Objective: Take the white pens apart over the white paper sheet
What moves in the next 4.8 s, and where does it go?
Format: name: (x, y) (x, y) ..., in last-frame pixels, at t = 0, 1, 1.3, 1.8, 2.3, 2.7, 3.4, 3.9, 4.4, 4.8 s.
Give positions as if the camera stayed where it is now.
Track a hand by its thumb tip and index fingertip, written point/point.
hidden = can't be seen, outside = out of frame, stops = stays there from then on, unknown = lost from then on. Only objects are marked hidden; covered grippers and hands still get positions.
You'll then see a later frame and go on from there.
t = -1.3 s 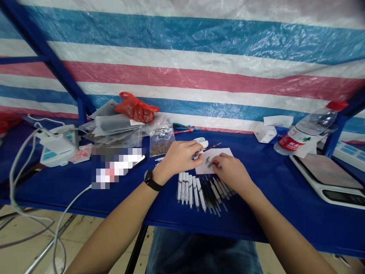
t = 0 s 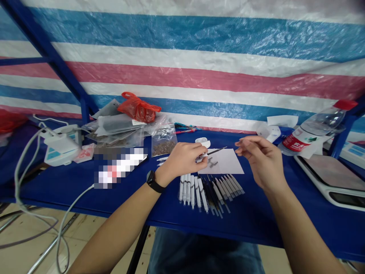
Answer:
grey pen front section: (237, 184) (237, 184) (237, 184) (237, 184) (239, 182) (248, 137) (241, 143) (245, 143) (242, 144) (236, 146)
right hand: (241, 140)/(239, 144) (225, 148)/(225, 148) (223, 150)/(222, 148) (234, 175)/(237, 180) (232, 173)/(234, 176) (253, 131)/(259, 136) (246, 139)/(250, 143) (249, 138)/(254, 143) (246, 140)/(250, 144) (235, 144)/(240, 147)

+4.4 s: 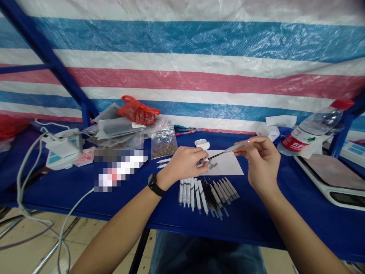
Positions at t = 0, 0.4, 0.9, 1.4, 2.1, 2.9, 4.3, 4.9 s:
white pen barrel: (202, 161) (202, 160) (206, 153) (207, 153) (209, 153) (213, 157) stops
grey pen front section: (238, 146) (232, 148) (220, 150) (218, 150) (218, 147) (228, 152) (230, 155) (230, 157)
left hand: (203, 160)/(201, 163) (204, 159)/(203, 162) (208, 154)/(209, 151) (208, 154)/(210, 152) (210, 156)/(212, 155) (213, 159)/(214, 157) stops
right hand: (244, 141)/(248, 145) (233, 145)/(238, 148) (227, 147)/(229, 149) (227, 147)/(229, 149) (224, 145)/(228, 161) (228, 147)/(235, 169) (226, 144)/(231, 171) (221, 146)/(227, 164)

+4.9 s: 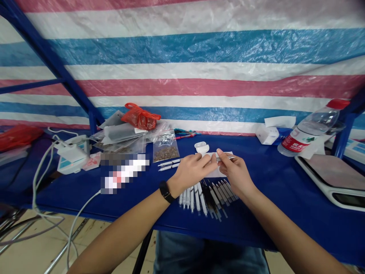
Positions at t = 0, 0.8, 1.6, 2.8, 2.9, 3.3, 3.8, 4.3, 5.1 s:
white pen barrel: (212, 160) (177, 160) hidden hidden hidden hidden hidden hidden hidden
grey pen front section: (221, 159) (187, 156) hidden hidden hidden hidden hidden hidden hidden
white pen barrel: (181, 197) (181, 197) (179, 181) (190, 156) (190, 156) (190, 157) (195, 160) (189, 155) (193, 155)
grey pen front section: (231, 190) (231, 190) (230, 173) hidden hidden hidden hidden hidden hidden
black ink refill: hidden hidden hidden hidden (211, 197) (210, 174) (219, 147) (199, 148) (201, 149)
left hand: (208, 161)/(214, 159) (179, 160)/(181, 156) (177, 185)/(174, 186) (193, 157)/(195, 159) (192, 157)/(195, 160) (193, 159)/(196, 162) (199, 162)/(202, 166) (196, 155)/(192, 162) (201, 153)/(186, 170)
right hand: (216, 149)/(224, 166) (229, 181)/(233, 183) (226, 170)/(227, 170) (210, 197)/(211, 203) (210, 196)/(210, 201) (210, 183)/(212, 186) (210, 152)/(212, 155) (219, 156)/(216, 156) (215, 161)/(215, 160)

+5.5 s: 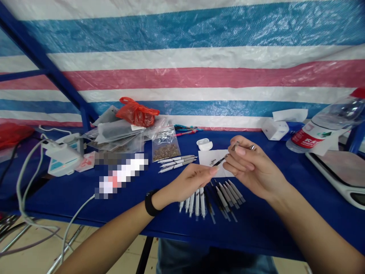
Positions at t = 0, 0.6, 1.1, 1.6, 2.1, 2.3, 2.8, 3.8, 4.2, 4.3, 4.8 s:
white pen barrel: hidden hidden hidden (195, 169) (198, 166) (198, 165) (203, 162) (202, 158) (202, 159) (205, 161) (206, 165)
grey pen front section: (244, 148) (237, 153) (231, 151) (249, 143) (242, 145) (238, 146) (218, 156) (211, 155) (212, 158) (214, 161) (215, 163)
black ink refill: (221, 161) (217, 160) (213, 155) (215, 159) (216, 158) (214, 156) hidden hidden hidden hidden hidden
left hand: (218, 166)/(196, 186) (218, 166)/(196, 187) (213, 161)/(192, 183) (215, 163)/(196, 177) (213, 162)/(197, 175) (212, 161)/(194, 173) (209, 165)/(204, 170) (205, 162)/(204, 159) (207, 163)/(203, 164) (208, 165)/(205, 165) (210, 168)/(207, 167)
right hand: (232, 147)/(233, 150) (224, 154)/(226, 158) (225, 148)/(216, 146) (241, 139)/(236, 129) (238, 141)/(232, 140) (235, 142)/(229, 141) (212, 160)/(211, 155) (214, 152)/(217, 159) (215, 151)/(221, 165) (215, 151)/(225, 169) (215, 152)/(228, 167)

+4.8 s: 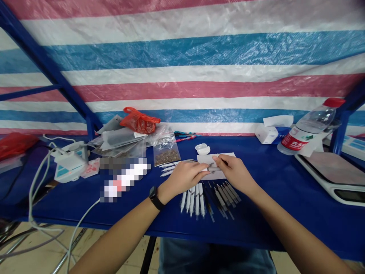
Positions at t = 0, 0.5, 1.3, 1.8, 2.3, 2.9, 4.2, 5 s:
white pen barrel: (204, 167) (203, 165) (203, 165) (181, 160) (178, 166) hidden hidden hidden
grey pen front section: (213, 165) (212, 165) (210, 164) (192, 155) (188, 163) hidden hidden hidden
white pen barrel: (184, 200) (184, 200) (184, 200) (184, 200) (184, 200) (184, 200) (190, 166) (197, 166)
grey pen front section: hidden hidden hidden (233, 191) (235, 191) (229, 165) hidden (246, 151)
black ink refill: hidden hidden hidden hidden hidden hidden (212, 190) (225, 158)
left hand: (208, 171)/(205, 170) (205, 168)/(204, 167) (205, 167)/(202, 169) (186, 162)/(181, 164) (180, 170)/(179, 170) (186, 180)/(179, 180) (193, 168)/(191, 172) (203, 168)/(202, 168)
right hand: (212, 155)/(224, 169) (213, 153)/(222, 173) (207, 161)/(215, 171) (221, 156)/(228, 164) (228, 187)/(233, 188) (226, 156)/(231, 159) (211, 189)/(212, 190) (234, 148)/(240, 152)

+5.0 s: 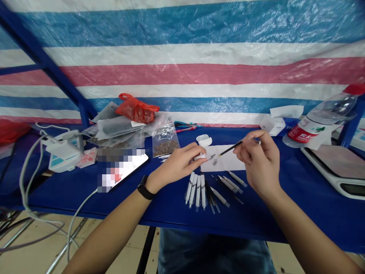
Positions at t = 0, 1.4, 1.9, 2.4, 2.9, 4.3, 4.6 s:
white pen barrel: (200, 157) (199, 149) (206, 171) (203, 171) (202, 172) (208, 164) (209, 164)
grey pen front section: (255, 141) hidden (240, 144) (239, 146) stops
black ink refill: (230, 149) (209, 144) (221, 158) (219, 156) (219, 156) (221, 157) (223, 156)
left hand: (205, 159)/(204, 160) (204, 150)/(201, 154) (219, 162)/(210, 176) (217, 159)/(207, 178) (217, 159)/(207, 177) (218, 161)/(209, 177) (219, 162)/(209, 178)
right hand: (242, 138)/(247, 143) (217, 157)/(216, 159) (228, 142)/(229, 147) (228, 145)/(227, 147) (229, 145)/(227, 145) (243, 129)/(235, 134) (238, 134)/(234, 143)

